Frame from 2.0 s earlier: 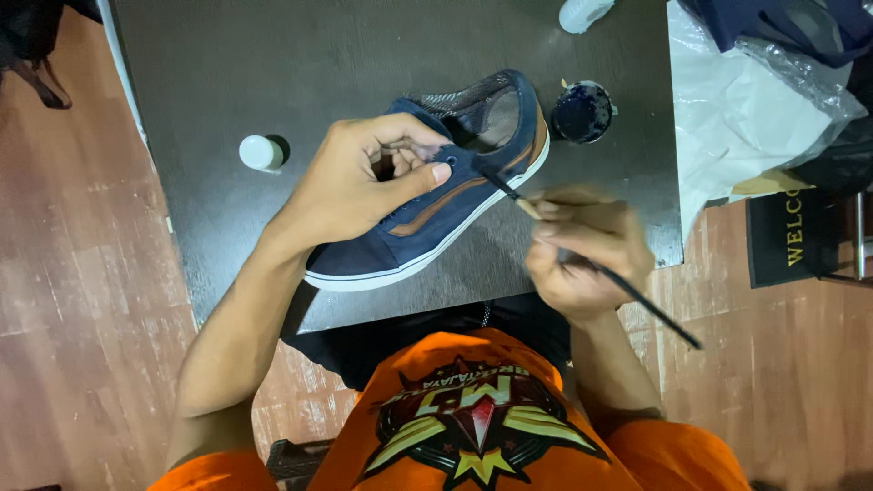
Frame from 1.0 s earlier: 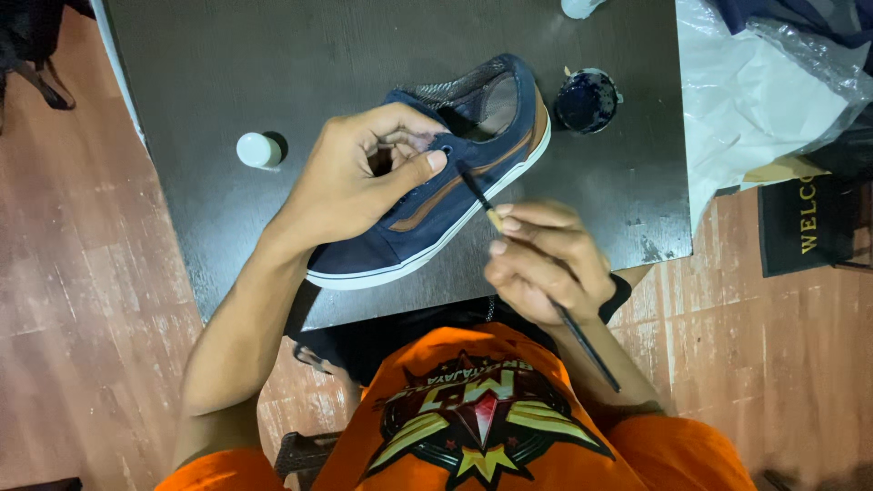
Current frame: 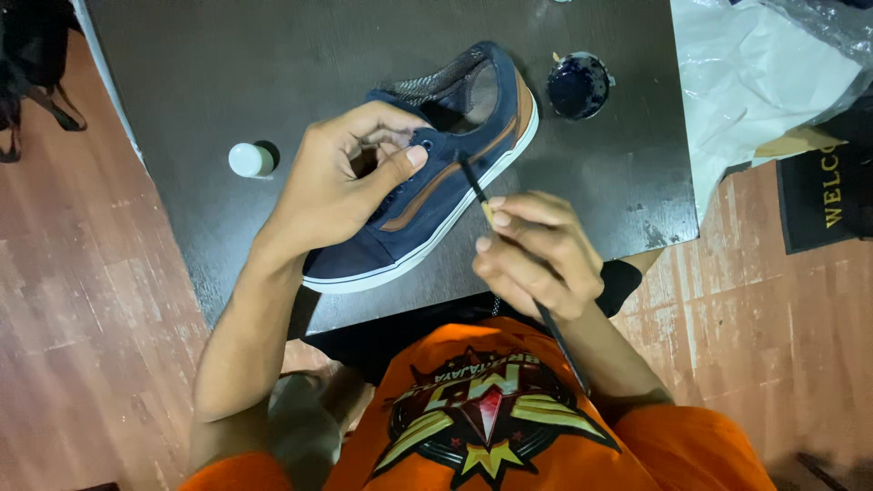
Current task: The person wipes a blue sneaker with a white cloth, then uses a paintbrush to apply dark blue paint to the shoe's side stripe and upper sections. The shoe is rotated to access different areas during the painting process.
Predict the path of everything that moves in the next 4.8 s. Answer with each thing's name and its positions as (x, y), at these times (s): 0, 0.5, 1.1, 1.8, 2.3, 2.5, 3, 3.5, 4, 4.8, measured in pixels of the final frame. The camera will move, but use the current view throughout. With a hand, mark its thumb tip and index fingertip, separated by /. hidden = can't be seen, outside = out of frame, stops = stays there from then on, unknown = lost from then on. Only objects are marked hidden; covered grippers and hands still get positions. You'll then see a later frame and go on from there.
navy sneaker with brown stripe: (420, 177) (422, 176) (422, 177) (430, 175) (434, 184) (431, 181) (434, 175) (437, 179) (435, 184) (440, 189)
long black paintbrush: (525, 273) (544, 259) (571, 249) (707, 130) (651, 132) (650, 139) (618, 204) (643, 168) (664, 140) (671, 114)
left hand: (423, 152)/(430, 138) (423, 148)/(433, 130) (425, 150)/(436, 134) (425, 151)/(436, 137) (433, 165)/(443, 152) (429, 163)/(436, 149) (428, 155)/(435, 144) (429, 161)/(436, 150) (432, 169)/(439, 155) (451, 206)/(463, 196)
right hand: (480, 239)/(491, 239) (491, 245)/(503, 236) (511, 212)/(519, 220) (670, 114)/(676, 116) (624, 100)/(622, 97) (631, 110)/(624, 107) (579, 181)/(591, 180) (598, 147)/(606, 149) (605, 122)/(608, 122) (632, 107)/(632, 96)

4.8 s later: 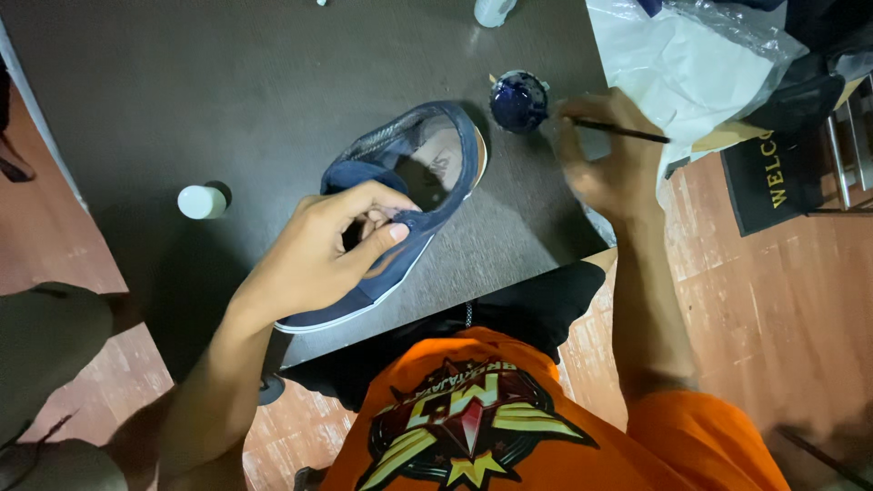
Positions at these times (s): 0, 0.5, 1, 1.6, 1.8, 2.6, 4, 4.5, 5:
navy sneaker with brown stripe: (387, 215) (387, 217) (384, 216) (385, 215) (387, 215) (383, 205) (369, 197) stops
long black paintbrush: (597, 125) (588, 181) (580, 161) (588, 173) (584, 162) (623, 124) (570, 168) (562, 170) (572, 147)
left hand: (399, 231)/(410, 220) (402, 232)/(411, 221) (400, 231)/(410, 222) (400, 228)/(407, 220) (401, 229)/(411, 221) (372, 191)/(377, 170) (354, 154)/(366, 134) (360, 162)/(370, 137) (356, 163)/(367, 140)
right hand: (563, 121)/(561, 111) (540, 159)/(547, 161) (528, 137)/(529, 142) (529, 156)/(525, 156) (528, 142)/(523, 145) (577, 117)/(577, 111) (510, 157)/(522, 147) (496, 162)/(513, 151) (502, 142)/(520, 133)

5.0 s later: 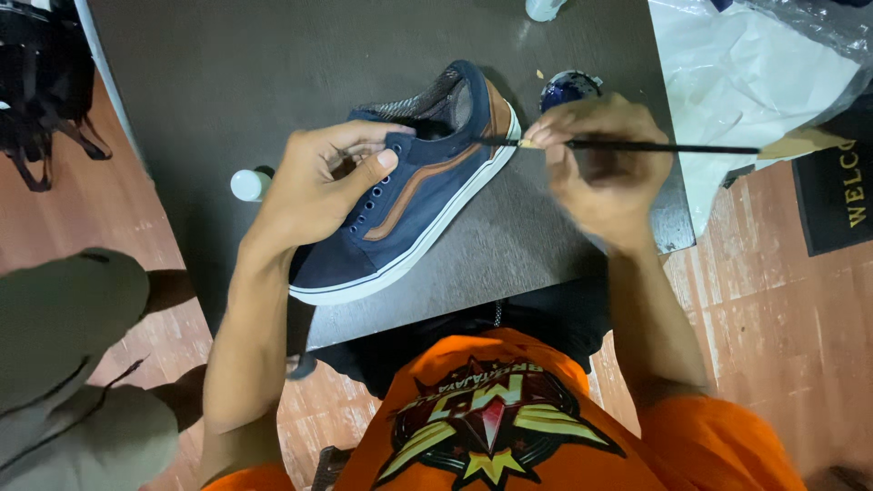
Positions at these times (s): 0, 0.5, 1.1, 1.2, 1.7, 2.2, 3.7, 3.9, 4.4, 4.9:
long black paintbrush: (618, 146) (635, 123) (709, 111) (675, 122) (678, 137) (596, 162) (598, 154) (607, 147) (598, 159) (585, 167)
right hand: (543, 138)/(563, 129) (568, 116)/(585, 109) (651, 94)/(662, 87) (630, 104)/(632, 98) (638, 118)/(629, 110) (535, 161)/(552, 151) (535, 146)/(544, 146) (541, 140)/(550, 140) (522, 159)/(533, 148) (497, 164)/(507, 160)

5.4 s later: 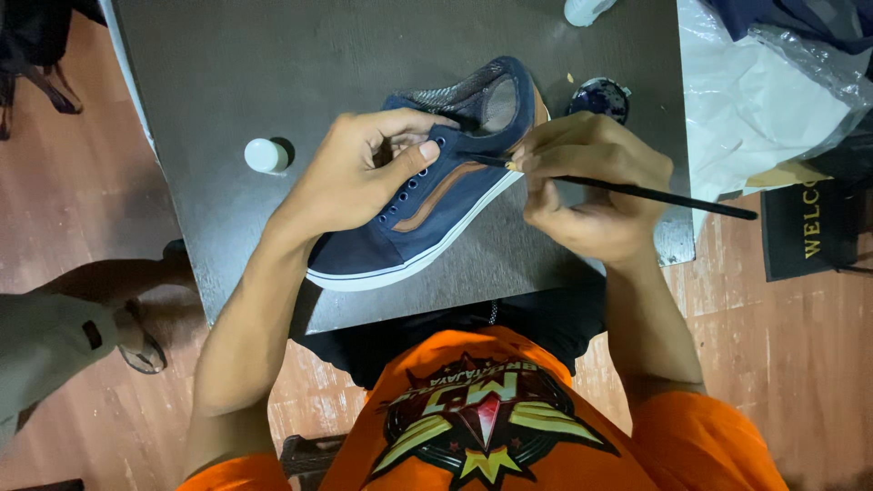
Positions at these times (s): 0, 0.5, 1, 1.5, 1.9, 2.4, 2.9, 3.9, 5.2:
navy sneaker with brown stripe: (430, 180) (430, 180) (429, 179) (428, 178) (432, 177) (437, 177) (443, 186) (434, 184) (409, 160)
long black paintbrush: (608, 185) (609, 178) (618, 174) (630, 178) (677, 132) (690, 122) (639, 206) (671, 166) (677, 173)
left hand: (437, 145)/(457, 131) (436, 145)/(458, 128) (437, 146)/(457, 128) (435, 144)/(456, 130) (433, 138)/(455, 126) (433, 144)/(453, 127) (443, 163)/(460, 149) (436, 157)/(454, 143) (415, 126)/(424, 131)
right hand: (525, 177)/(536, 170) (524, 167)/(531, 167) (530, 166)/(538, 160) (539, 167)/(547, 161) (586, 125)/(600, 120) (601, 113)/(619, 112) (567, 175)/(574, 172) (633, 148)/(634, 156) (659, 152)/(647, 157)

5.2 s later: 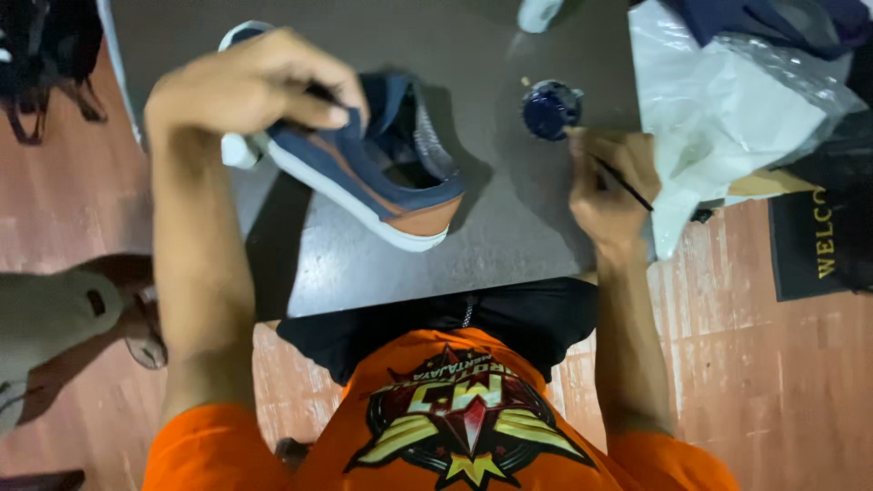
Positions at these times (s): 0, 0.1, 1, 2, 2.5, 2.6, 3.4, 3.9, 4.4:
long black paintbrush: (606, 166) (609, 162) (546, 244) (518, 263) (513, 267) (516, 264) (506, 270) (521, 273) (547, 256)
left hand: (346, 119)/(359, 124) (349, 119)/(363, 124) (385, 110)/(392, 125) (390, 105)/(404, 117) (392, 106)/(408, 113) (393, 104)/(407, 111) (396, 104)/(414, 113) (398, 104)/(416, 108) (391, 105)/(409, 116)
right hand: (588, 147)/(576, 152) (587, 147)/(575, 149) (508, 225)/(522, 221) (471, 240)/(482, 239) (465, 239)/(476, 247) (471, 245)/(480, 246) (469, 226)/(472, 255) (476, 254)/(488, 255) (496, 225)/(500, 241)

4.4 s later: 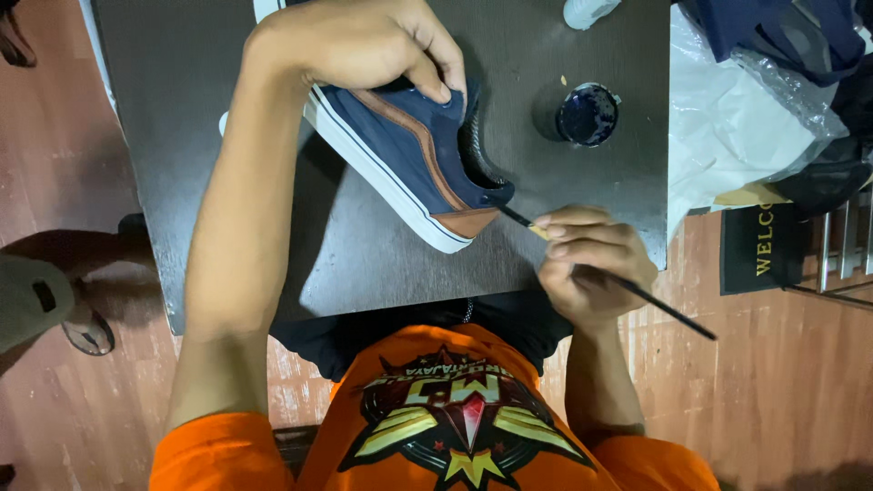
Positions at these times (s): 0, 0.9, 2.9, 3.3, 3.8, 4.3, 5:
long black paintbrush: (604, 270) (601, 246) (742, 183) (651, 168) (707, 200) (627, 238) (627, 233)
left hand: (445, 92)/(460, 105) (439, 97)/(452, 110) (443, 95)/(449, 116) (445, 99)/(447, 122) (454, 94)/(441, 120) (451, 93)/(451, 116) (449, 94)/(449, 117)
right hand: (548, 233)/(553, 251) (540, 235)/(568, 245) (724, 169)/(722, 186) (630, 144)/(625, 141) (672, 171)/(673, 164) (589, 220)/(600, 221) (583, 214)/(592, 217)

